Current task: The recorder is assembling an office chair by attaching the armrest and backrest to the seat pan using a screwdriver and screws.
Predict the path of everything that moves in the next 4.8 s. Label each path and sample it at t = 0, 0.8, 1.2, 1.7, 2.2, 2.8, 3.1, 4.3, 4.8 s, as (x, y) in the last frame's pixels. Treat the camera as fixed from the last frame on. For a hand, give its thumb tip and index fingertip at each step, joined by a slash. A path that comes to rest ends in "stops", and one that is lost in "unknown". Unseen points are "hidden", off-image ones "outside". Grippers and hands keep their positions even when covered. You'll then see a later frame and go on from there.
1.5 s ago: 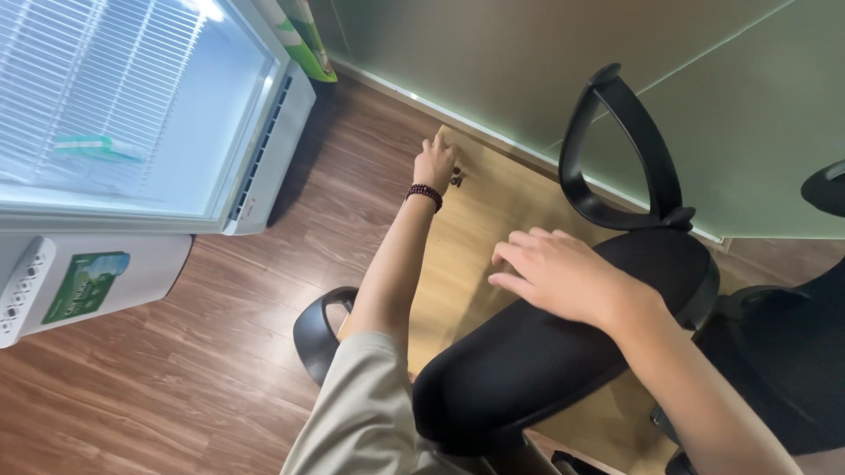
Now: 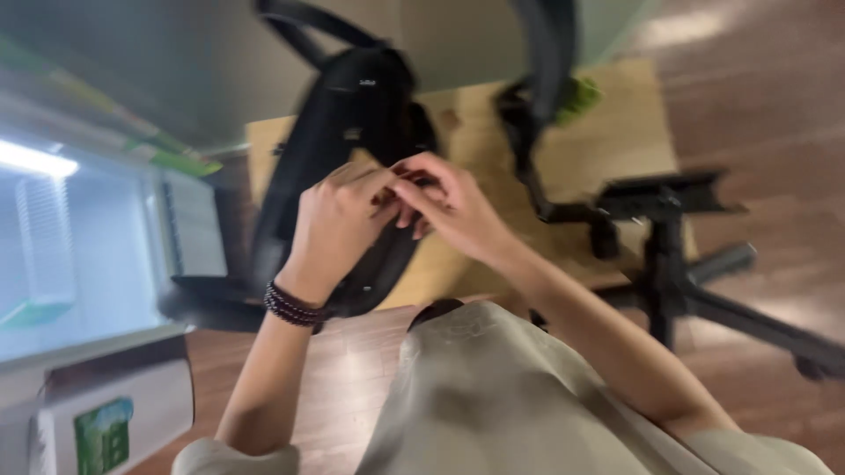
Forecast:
wheeled chair base with mounting plate and backrest: (657, 201) (657, 201) (617, 223) (614, 236) (598, 242) (614, 225) (612, 221) (608, 212) (606, 177)
left hand: (402, 204)/(392, 192) (572, 254)/(571, 213) (532, 245)/(546, 214) (535, 248)/(556, 216) (535, 249)/(552, 217) (532, 240)/(552, 211) (528, 241)/(547, 208) (532, 228)/(554, 193) (526, 213)/(557, 172)
right hand: (400, 192)/(393, 181) (635, 240)/(637, 238) (656, 268)/(648, 276) (633, 268)/(618, 266) (605, 268)/(596, 271) (659, 280)/(657, 278) (638, 336)/(627, 333) (652, 353)/(633, 356) (696, 313)/(681, 338)

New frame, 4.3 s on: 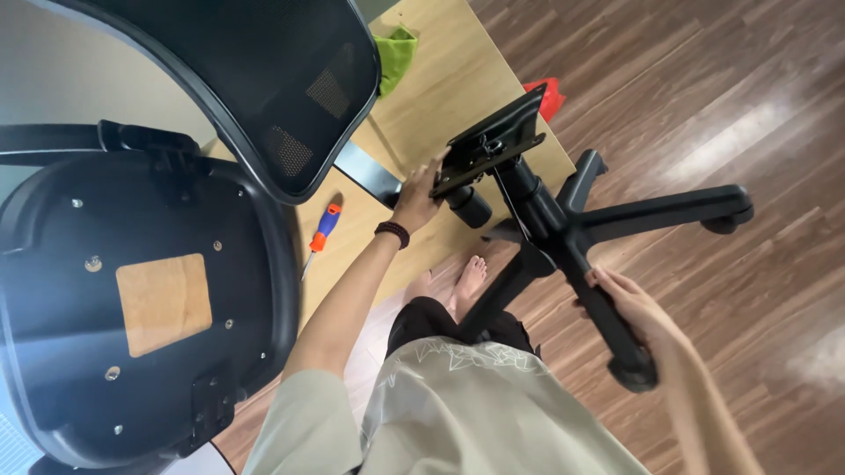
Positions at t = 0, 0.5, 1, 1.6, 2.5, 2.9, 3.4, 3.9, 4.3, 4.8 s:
wheeled chair base with mounting plate and backrest: (494, 148) (465, 119) (434, 79) (449, 73) (458, 76) (456, 84) (446, 91) (449, 80) (443, 73) (443, 68)
left hand: (440, 191)/(440, 148) (421, 185)/(423, 132) (412, 152)/(410, 128) (411, 148)/(411, 125) (409, 155)/(411, 107) (415, 161)/(417, 139) (416, 166)/(417, 147) (420, 157)/(420, 140) (415, 150)/(408, 153) (409, 148)/(407, 145)
right hand: (600, 269)/(586, 277) (621, 217)/(618, 248) (665, 118)/(657, 163) (632, 132)/(627, 174) (625, 140)/(627, 179) (637, 135)/(635, 170) (683, 106)/(691, 137) (710, 147)/(701, 130) (663, 128)/(654, 124) (715, 107)/(709, 97)

